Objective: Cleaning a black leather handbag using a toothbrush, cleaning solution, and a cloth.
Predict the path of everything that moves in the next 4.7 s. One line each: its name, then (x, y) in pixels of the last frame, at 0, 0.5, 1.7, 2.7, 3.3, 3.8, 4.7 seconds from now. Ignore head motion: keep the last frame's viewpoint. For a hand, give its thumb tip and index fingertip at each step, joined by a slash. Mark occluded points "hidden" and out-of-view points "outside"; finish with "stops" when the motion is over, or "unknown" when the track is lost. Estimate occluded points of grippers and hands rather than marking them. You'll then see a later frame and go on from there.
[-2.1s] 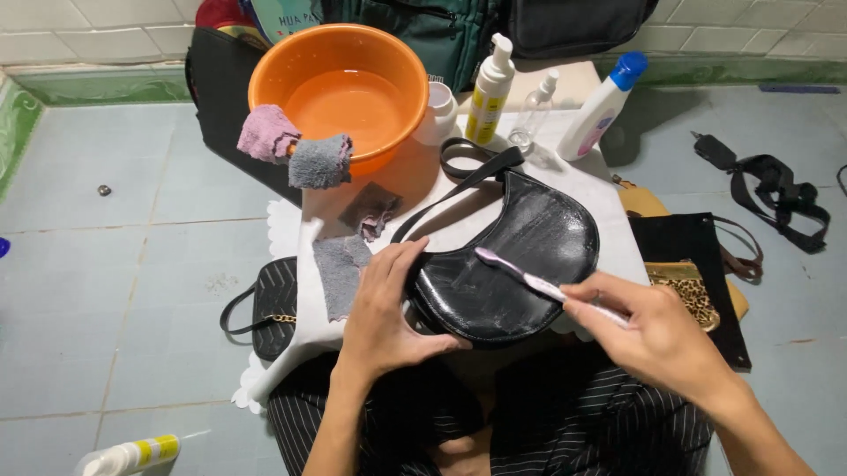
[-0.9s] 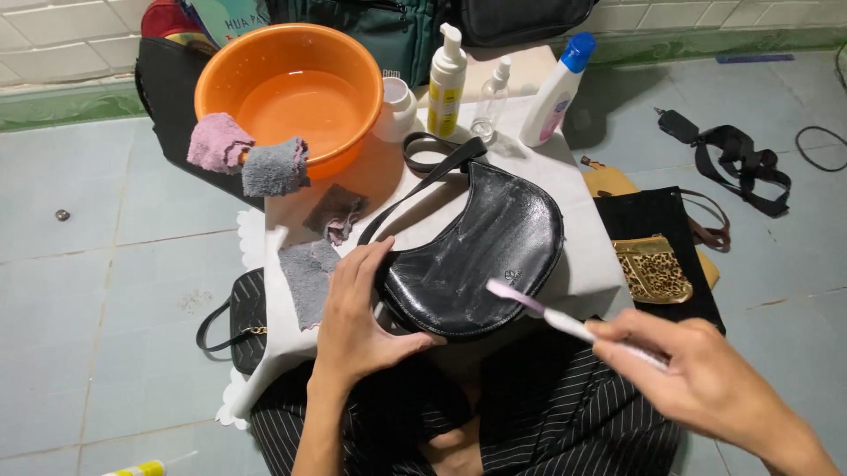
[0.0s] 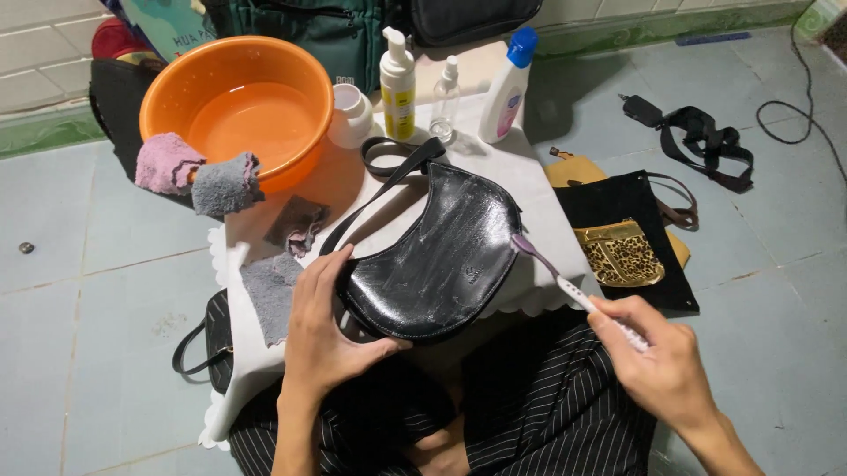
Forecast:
purple and white toothbrush: (580, 295) (559, 278) (397, 313) (413, 348) (400, 305) (403, 312) (414, 340)
left hand: (407, 345)/(350, 249) (410, 344)/(350, 250) (410, 339)/(321, 237) (408, 339)/(343, 244) (413, 343)/(339, 243) stops
right hand: (590, 344)/(581, 326) (570, 327)/(561, 304) (421, 344)/(416, 329) (447, 372)/(434, 349) (437, 334)/(426, 314) (440, 348)/(427, 320) (450, 372)/(438, 348)

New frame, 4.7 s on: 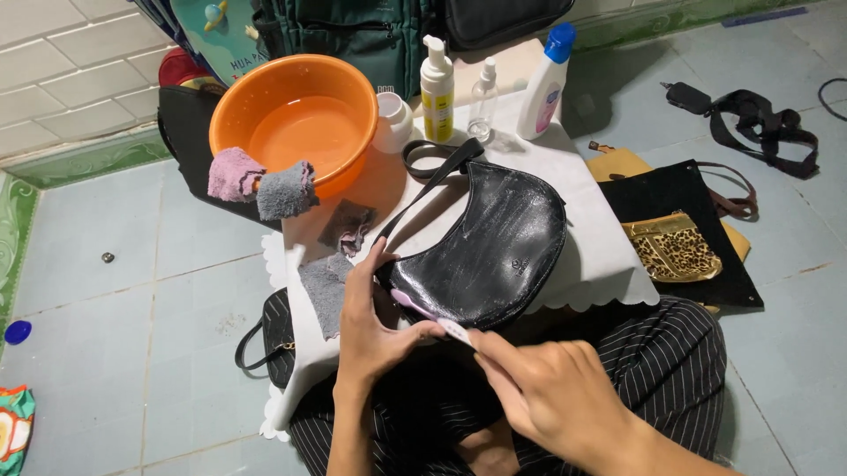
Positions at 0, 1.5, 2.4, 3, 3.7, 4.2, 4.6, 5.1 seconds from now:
purple and white toothbrush: (459, 332) (500, 326) (473, 324) (561, 292) (626, 290) (546, 240) (506, 280) (522, 211)
left hand: (453, 335)/(382, 237) (450, 330)/(383, 242) (453, 332)/(388, 242) (454, 332)/(391, 246) (456, 332)/(399, 251) stops
right hand: (496, 363)/(483, 340) (539, 334)/(520, 316) (512, 334)/(496, 320) (586, 335)/(568, 318) (651, 342)/(635, 324) (557, 274)/(549, 275) (541, 274)/(533, 277) (549, 224)/(545, 221)

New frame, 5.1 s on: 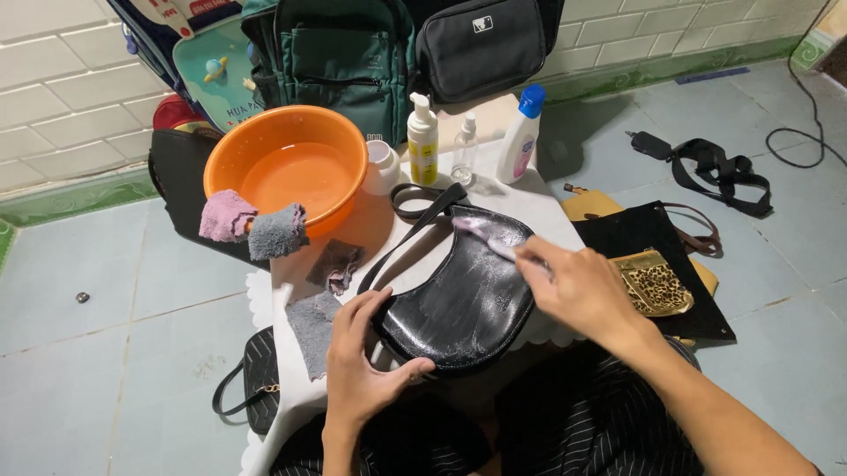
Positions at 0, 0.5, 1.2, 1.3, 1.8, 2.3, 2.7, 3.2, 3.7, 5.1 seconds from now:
purple and white toothbrush: (504, 250) (511, 222) (582, 284) (563, 338) (560, 358) (532, 356) (559, 307) (533, 279) (524, 240) (540, 288)
right hand: (530, 262)/(526, 259) (522, 242)/(521, 240) (601, 324)/(586, 313) (600, 367)/(584, 351) (596, 390)/(575, 378) (570, 375)/(553, 367) (585, 348)/(574, 337) (562, 309)/(556, 302) (539, 261)/(532, 258) (572, 301)/(560, 293)

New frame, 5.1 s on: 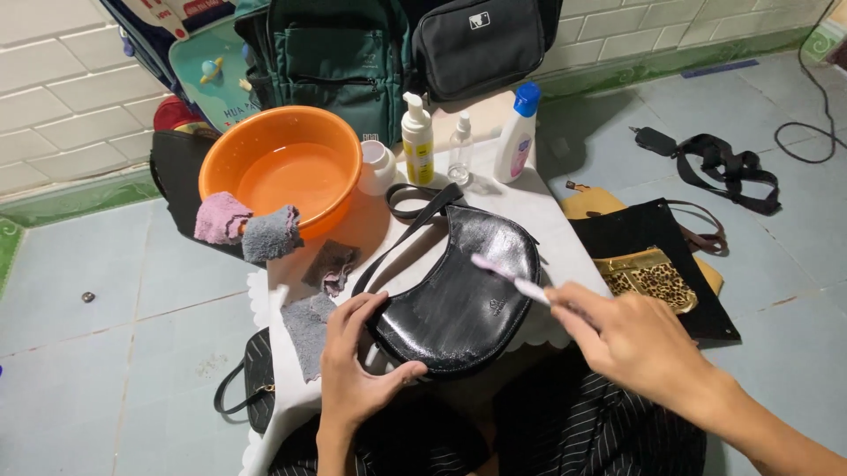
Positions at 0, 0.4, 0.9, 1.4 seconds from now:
purple and white toothbrush: (536, 291) (588, 287) (597, 294) (568, 266)
right hand: (569, 304)/(557, 296) (619, 324)/(603, 319) (626, 331)/(609, 313) (597, 294)/(587, 280)

